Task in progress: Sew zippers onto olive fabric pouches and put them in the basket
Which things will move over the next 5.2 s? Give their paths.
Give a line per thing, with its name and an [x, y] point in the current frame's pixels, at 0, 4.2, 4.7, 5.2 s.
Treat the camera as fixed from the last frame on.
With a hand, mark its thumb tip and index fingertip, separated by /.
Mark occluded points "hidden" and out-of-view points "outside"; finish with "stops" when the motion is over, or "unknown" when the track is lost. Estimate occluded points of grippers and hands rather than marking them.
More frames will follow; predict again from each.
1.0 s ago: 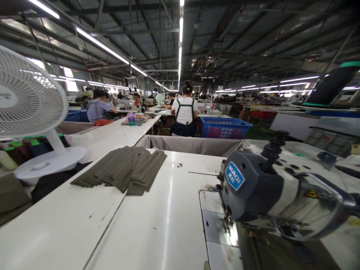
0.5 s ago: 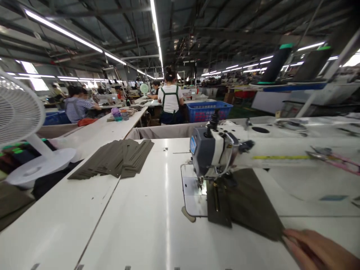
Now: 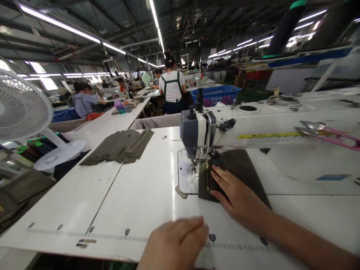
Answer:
olive fabric pouch with brass zipper: [233, 176] [225, 172] [225, 171] [222, 170]
left hand: [200, 232]/[212, 215] [209, 188]/[199, 172] [208, 189]/[198, 173] [203, 188]/[198, 174]

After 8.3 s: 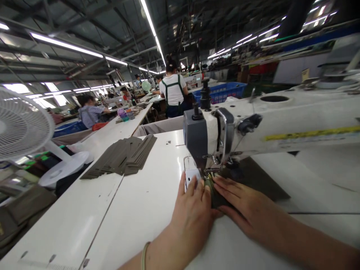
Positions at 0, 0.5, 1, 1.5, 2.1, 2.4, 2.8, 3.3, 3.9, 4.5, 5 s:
olive fabric pouch with brass zipper: [247, 180] [248, 176] [245, 176] [244, 173] [248, 178] [247, 176] [248, 180] [247, 177] [243, 173] [242, 171] [241, 170]
left hand: [221, 209]/[210, 186] [212, 201]/[211, 186] [211, 205]/[213, 193] [215, 204]/[211, 194] [209, 200]/[211, 198] [208, 195]/[212, 195] [207, 195]/[211, 196] [206, 196]/[210, 194] [208, 189]/[210, 189] [207, 186]/[208, 187] [206, 185]/[207, 188]
right hand: [225, 203]/[213, 187] [226, 200]/[211, 186] [226, 195]/[220, 194] [225, 193]/[219, 194] [233, 201]/[219, 195] [234, 200]/[218, 193] [235, 203]/[219, 197] [232, 199]/[218, 193] [229, 189]/[215, 185] [227, 183]/[214, 182] [223, 182]/[212, 181]

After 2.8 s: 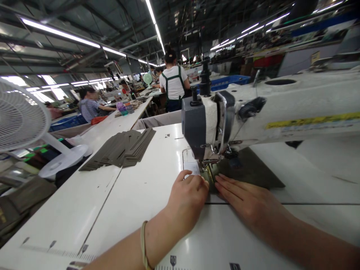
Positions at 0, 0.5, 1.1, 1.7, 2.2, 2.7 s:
olive fabric pouch with brass zipper: [245, 171] [244, 168] [241, 165] [239, 162] stops
left hand: [203, 186]/[207, 188] [202, 187]/[207, 185] [204, 180]/[207, 180] [204, 177]/[205, 179] stops
right hand: [231, 194]/[216, 188] [228, 190]/[214, 184] [225, 180]/[212, 177] [224, 175]/[211, 174] [220, 173]/[209, 173] [218, 172]/[209, 174]

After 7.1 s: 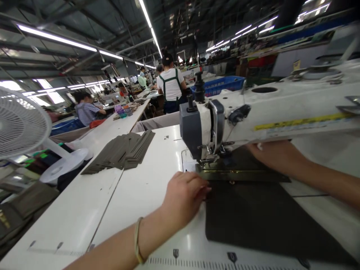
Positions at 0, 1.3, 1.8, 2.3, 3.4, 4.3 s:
olive fabric pouch with brass zipper: [250, 201] [251, 196] [250, 193] [249, 191] [247, 185] [246, 184]
left hand: [212, 189]/[214, 187] [202, 178]/[203, 179] [204, 177]/[205, 178] [203, 175]/[204, 176] [202, 174]/[204, 175] [200, 174]/[201, 176]

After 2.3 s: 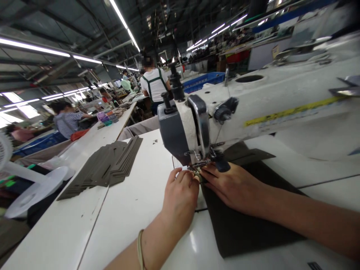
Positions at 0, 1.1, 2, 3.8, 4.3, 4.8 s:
olive fabric pouch with brass zipper: [247, 194] [245, 187] [243, 185] [256, 229] [254, 219] [258, 216]
left hand: [197, 182]/[199, 182] [196, 181]/[198, 181] [194, 180]/[195, 181] [204, 248]/[215, 239] [198, 205]/[204, 200] [198, 202]/[202, 200]
right hand: [208, 181]/[203, 178] [208, 177]/[201, 177] [208, 175]/[202, 171] [256, 182]/[238, 177] unknown

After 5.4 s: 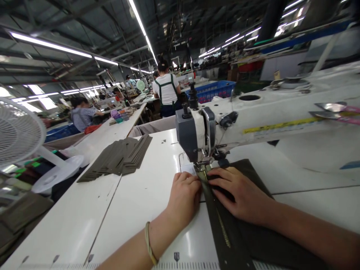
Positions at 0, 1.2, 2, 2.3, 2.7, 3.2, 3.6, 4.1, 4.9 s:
olive fabric pouch with brass zipper: [245, 210] [245, 209] [241, 202] [239, 200] [238, 200] [235, 192] [231, 184] [229, 181] [232, 182]
left hand: [199, 188]/[202, 194] [202, 188]/[207, 184] [202, 185]/[205, 183] [200, 189]/[206, 183] [204, 203]/[210, 198] [203, 195]/[207, 192] [201, 186]/[204, 185] [198, 189]/[203, 182] [201, 195]/[207, 191]
right hand: [214, 190]/[207, 185] [213, 191]/[206, 176] [211, 188]/[205, 174] [213, 188]/[204, 177] [220, 202]/[208, 186] [217, 193]/[206, 179] [213, 183]/[203, 173] [207, 173]/[209, 172] [217, 215]/[207, 191]

